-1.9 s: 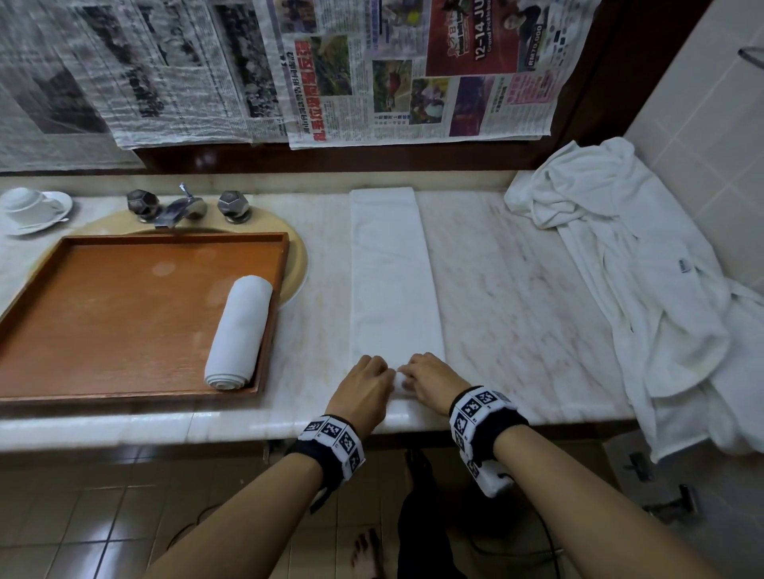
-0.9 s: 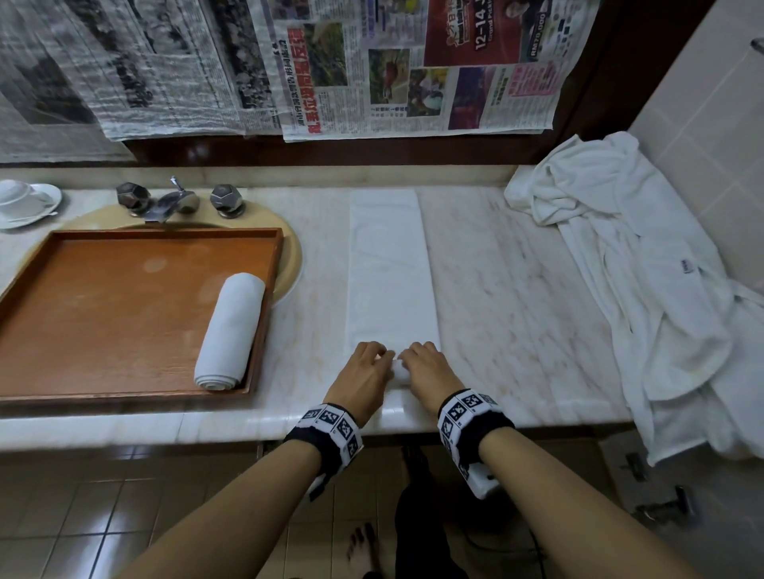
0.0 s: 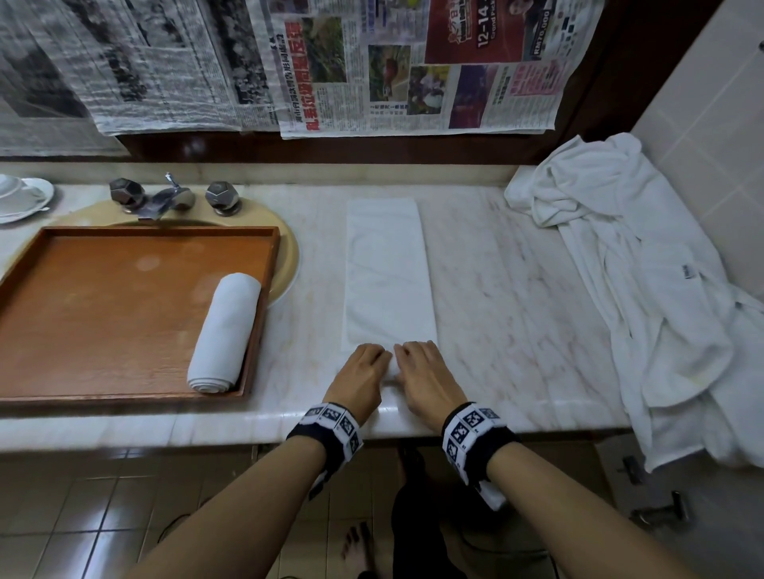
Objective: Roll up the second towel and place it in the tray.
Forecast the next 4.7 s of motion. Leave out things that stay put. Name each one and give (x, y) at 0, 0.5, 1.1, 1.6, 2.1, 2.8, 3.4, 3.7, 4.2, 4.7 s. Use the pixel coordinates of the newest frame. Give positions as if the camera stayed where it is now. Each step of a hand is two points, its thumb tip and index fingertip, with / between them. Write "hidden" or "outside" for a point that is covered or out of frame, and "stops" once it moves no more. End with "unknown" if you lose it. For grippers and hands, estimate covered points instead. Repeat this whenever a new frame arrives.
white hand towel: (389, 290) (392, 297) (392, 301) (393, 309) (392, 310) (388, 310) (385, 314) (391, 316) (390, 317) (388, 328)
left hand: (368, 383)/(386, 363) (368, 393)/(387, 365) (368, 386)/(386, 365) (370, 390)/(386, 365) (375, 389)/(391, 368) (371, 376)/(388, 360) (372, 381)/(389, 355) (370, 380)/(390, 351) (379, 350)/(392, 335) (374, 369)/(386, 350)
right hand: (409, 384)/(399, 360) (410, 384)/(395, 358) (410, 386)/(401, 360) (410, 369)/(394, 349) (405, 364)/(396, 348) (413, 374)/(403, 355) (408, 373)/(403, 353) (404, 355)/(396, 345) (418, 362)/(403, 345) (404, 356)/(402, 346)

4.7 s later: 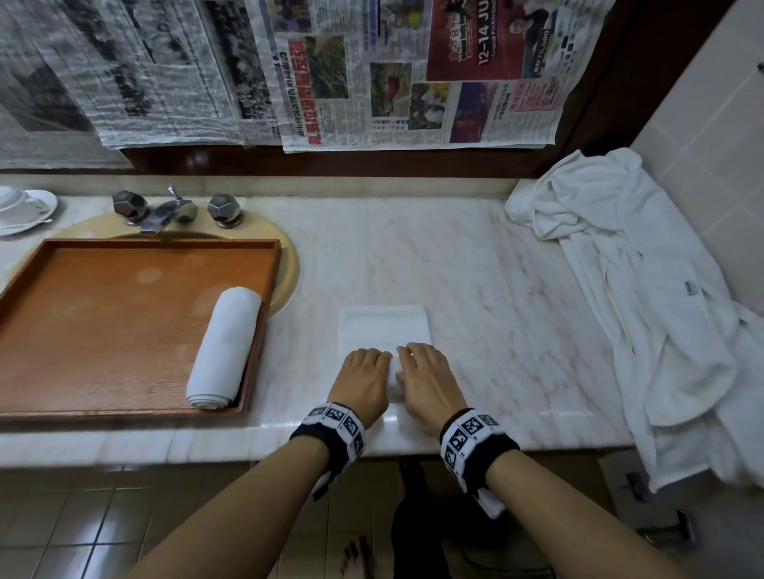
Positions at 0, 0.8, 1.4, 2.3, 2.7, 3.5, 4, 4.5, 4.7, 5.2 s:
white hand towel: (388, 343) (388, 351) (389, 342) (371, 334) (191, 274) (191, 337) (196, 339) (180, 338) stops
white hand towel with small label: (677, 339) (677, 339) (677, 339) (677, 339) (677, 339) (677, 339) (677, 339) (677, 339) (677, 339) (663, 347)
left hand: (374, 385)/(386, 365) (379, 365)/(383, 360) (376, 385)/(376, 333) (369, 361)/(352, 321) (202, 299)/(172, 296) (198, 324)/(191, 355) (198, 320)/(189, 347) (259, 288)/(255, 300) (439, 281)/(441, 286) (674, 346)/(724, 335)
right hand: (405, 372)/(402, 361) (411, 413)/(400, 369) (395, 347)/(395, 323) (370, 363)/(377, 325) (239, 318)/(260, 278) (211, 344)/(256, 324) (212, 343)/(257, 324) (280, 317)/(290, 309) (451, 309)/(447, 299) (701, 387)/(712, 395)

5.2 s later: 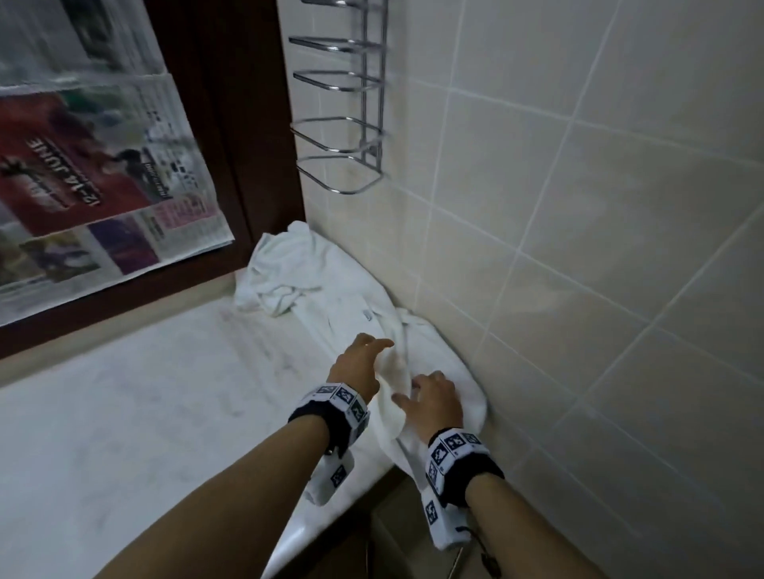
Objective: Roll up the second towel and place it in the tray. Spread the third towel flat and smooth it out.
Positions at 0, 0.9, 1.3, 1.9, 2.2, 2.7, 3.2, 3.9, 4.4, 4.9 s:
white hand towel with small label: (384, 364) (21, 143) outside outside outside outside (165, 474) (199, 482) (203, 469) (203, 469)
left hand: (361, 376)/(390, 347) outside unknown
right hand: (398, 394)/(411, 392) outside outside outside unknown

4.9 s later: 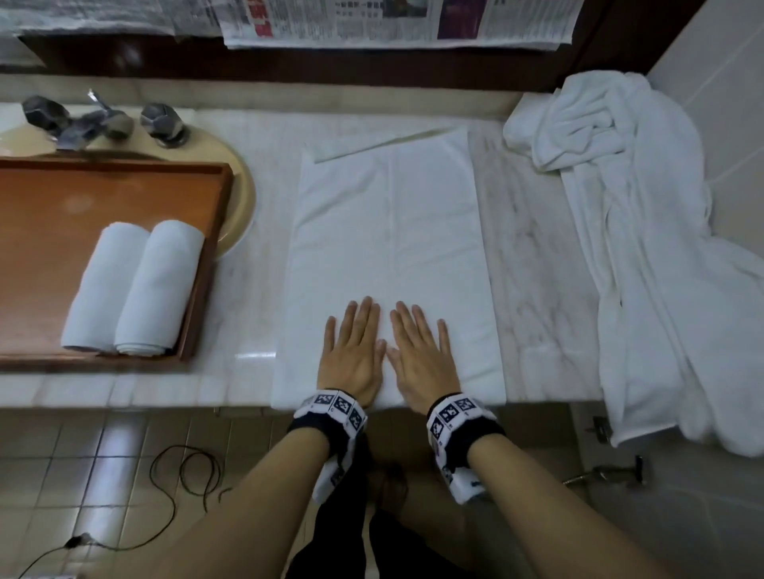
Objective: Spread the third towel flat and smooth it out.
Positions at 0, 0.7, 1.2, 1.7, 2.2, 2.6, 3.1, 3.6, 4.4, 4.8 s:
left hand: (378, 338)/(370, 304) (314, 314)/(291, 286) (365, 276)/(353, 251) (378, 230)/(370, 208) (346, 185)/(324, 174) (356, 163)/(339, 155) (374, 139)/(362, 129) (383, 141)/(383, 126) (372, 152)/(362, 130) (355, 189)/(343, 167)
right hand: (396, 345)/(399, 312) (456, 316)/(486, 292) (401, 288)/(412, 258) (411, 245)/(418, 216) (446, 200)/(465, 179) (436, 181)/(449, 158) (420, 166)/(425, 134) (405, 153)/(405, 130) (408, 163)/(414, 142) (414, 203)/(428, 178)

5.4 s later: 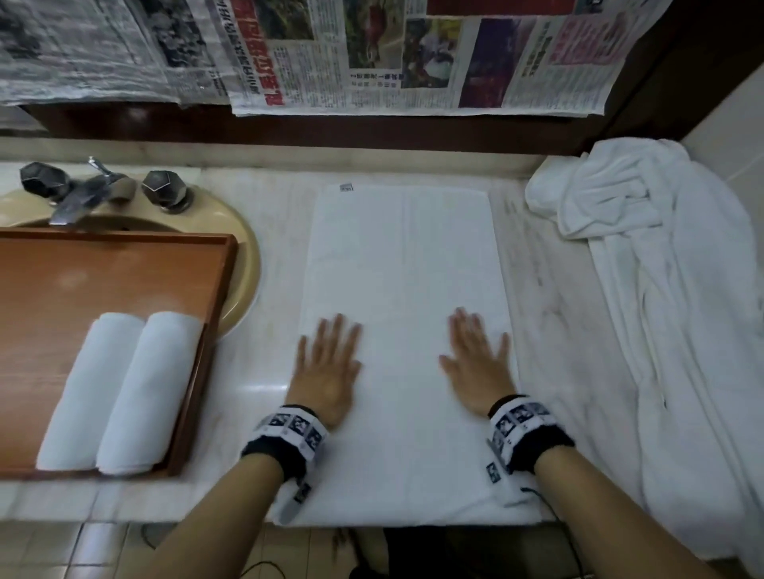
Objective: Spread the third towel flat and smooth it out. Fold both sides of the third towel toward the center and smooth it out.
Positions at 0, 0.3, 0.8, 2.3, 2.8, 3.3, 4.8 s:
white hand towel with small label: (402, 346) (402, 346) (402, 346) (402, 346) (402, 346) (406, 343) (374, 340)
left hand: (344, 353)/(336, 318) (387, 404)/(388, 363) (351, 429)/(338, 387) (397, 276)/(389, 251) (363, 253)/(345, 226) (363, 252)/(344, 226) (329, 248)/(329, 272)
right hand: (454, 350)/(470, 318) (422, 400)/(423, 357) (446, 439)/(459, 398) (407, 280)/(407, 251) (453, 237)/(460, 213) (480, 198)/(479, 194) (344, 160)/(347, 165)

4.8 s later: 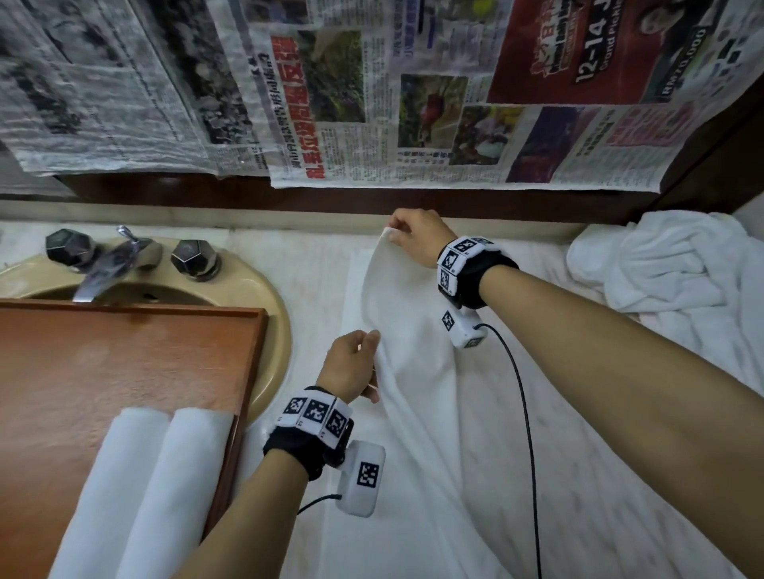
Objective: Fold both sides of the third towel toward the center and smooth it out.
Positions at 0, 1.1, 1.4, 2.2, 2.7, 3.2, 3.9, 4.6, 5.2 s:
white hand towel with small label: (408, 418) (401, 400) (402, 403) (393, 414) (401, 444) (396, 446) (392, 448) (390, 464) (390, 455)
left hand: (372, 331)/(372, 360) (343, 332)/(343, 346) (343, 335)/(347, 352) (346, 338)/(342, 352) (417, 496)/(435, 490) (362, 537)/(378, 539) outside outside outside
right hand: (387, 234)/(389, 237) (398, 248)/(392, 244) (377, 323)/(356, 299) (423, 347)/(425, 309) (444, 473)/(433, 427) (444, 507)/(438, 430) (439, 553)/(436, 472) (452, 544)/(443, 486) outside

